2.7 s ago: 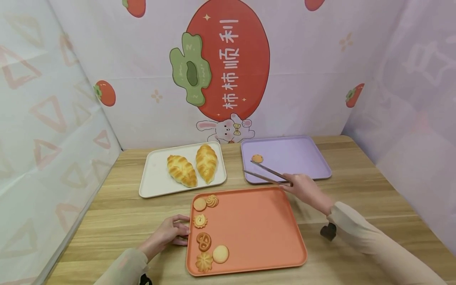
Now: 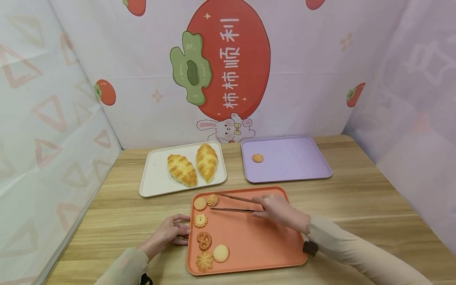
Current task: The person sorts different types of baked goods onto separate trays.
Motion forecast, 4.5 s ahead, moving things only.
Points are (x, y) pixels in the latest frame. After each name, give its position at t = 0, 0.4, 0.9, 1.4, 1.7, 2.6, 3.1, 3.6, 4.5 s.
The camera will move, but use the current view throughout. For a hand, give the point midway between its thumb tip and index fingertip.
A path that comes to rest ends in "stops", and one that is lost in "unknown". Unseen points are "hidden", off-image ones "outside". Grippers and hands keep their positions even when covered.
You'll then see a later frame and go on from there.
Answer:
brown wooden tongs: (239, 204) (237, 204) (237, 205) (238, 205) (239, 205) (246, 196) (254, 189) (263, 181) (278, 168)
swirl butter cookie: (212, 200) (212, 200) (212, 201) (214, 201) (215, 201) (220, 190) (229, 181) (239, 173) (257, 159)
right hand: (252, 210) (249, 210) (250, 211) (252, 213) (253, 212) (257, 202) (265, 197) (274, 191) (289, 180)

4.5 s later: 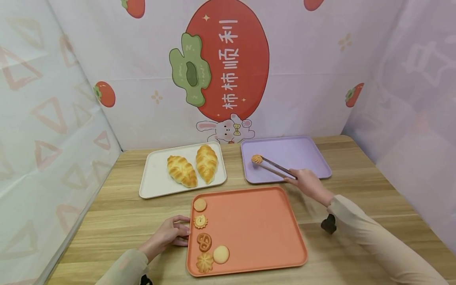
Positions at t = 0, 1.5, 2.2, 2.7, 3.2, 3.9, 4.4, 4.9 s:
brown wooden tongs: (277, 169) (288, 165) (288, 165) (286, 165) (278, 168) (264, 175) (255, 181) (248, 186)
swirl butter cookie: (256, 159) (270, 156) stops
right hand: (289, 181) (300, 177) (299, 177) (299, 178) (292, 181) (277, 183) (268, 188) (260, 194)

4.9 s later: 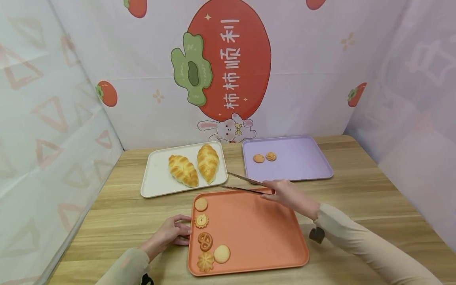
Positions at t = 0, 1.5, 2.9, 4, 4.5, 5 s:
brown wooden tongs: (249, 186) (229, 203) (226, 205) (241, 192) (251, 184) (262, 175)
plain round golden cookie: (201, 204) (201, 204) (201, 204) (216, 188) (227, 179) (239, 168)
right hand: (262, 194) (239, 207) (240, 211) (251, 197) (263, 191) (275, 183)

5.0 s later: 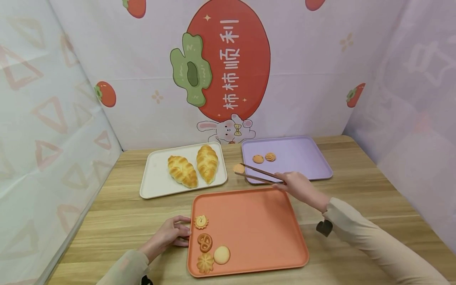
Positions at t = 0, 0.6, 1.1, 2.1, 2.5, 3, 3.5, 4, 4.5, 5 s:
brown wooden tongs: (262, 176) (274, 168) (283, 163) (301, 162) (302, 163) (301, 163) (301, 164) (302, 164) (299, 163) (288, 166)
plain round golden cookie: (239, 169) (252, 159) (263, 154) (281, 153) stops
right hand: (274, 184) (286, 178) (295, 175) (314, 174) (315, 175) (314, 175) (314, 176) (315, 177) (314, 176) (304, 180)

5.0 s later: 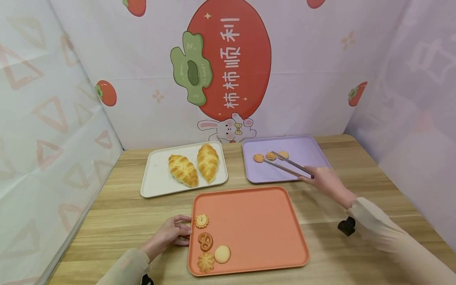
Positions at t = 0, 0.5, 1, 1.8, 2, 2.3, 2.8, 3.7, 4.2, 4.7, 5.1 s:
brown wooden tongs: (289, 165) (278, 172) (267, 179) (252, 197) (248, 200) (242, 207) (235, 216) (229, 219) (228, 219) (229, 217) (232, 214)
right hand: (305, 180) (292, 182) (281, 188) (265, 203) (262, 205) (256, 212) (249, 219) (241, 223) (241, 223) (241, 222) (244, 219)

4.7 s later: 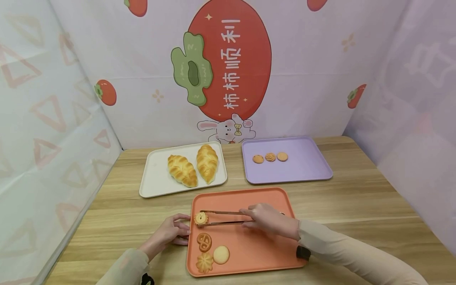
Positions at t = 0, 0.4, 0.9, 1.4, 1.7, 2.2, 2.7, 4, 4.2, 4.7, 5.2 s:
brown wooden tongs: (228, 218) (231, 214) (236, 209) (242, 204) (248, 198) (262, 188) (274, 178) (307, 164) (311, 164) (316, 165) (317, 165)
scalloped lion-face cookie: (202, 218) (204, 214) (209, 207) (215, 200) (221, 193) (236, 180) (250, 170) (285, 152) (289, 152) (296, 153) (297, 154)
right hand: (240, 222) (243, 220) (249, 215) (254, 209) (261, 205) (275, 199) (288, 190) (319, 178) (323, 179) stops

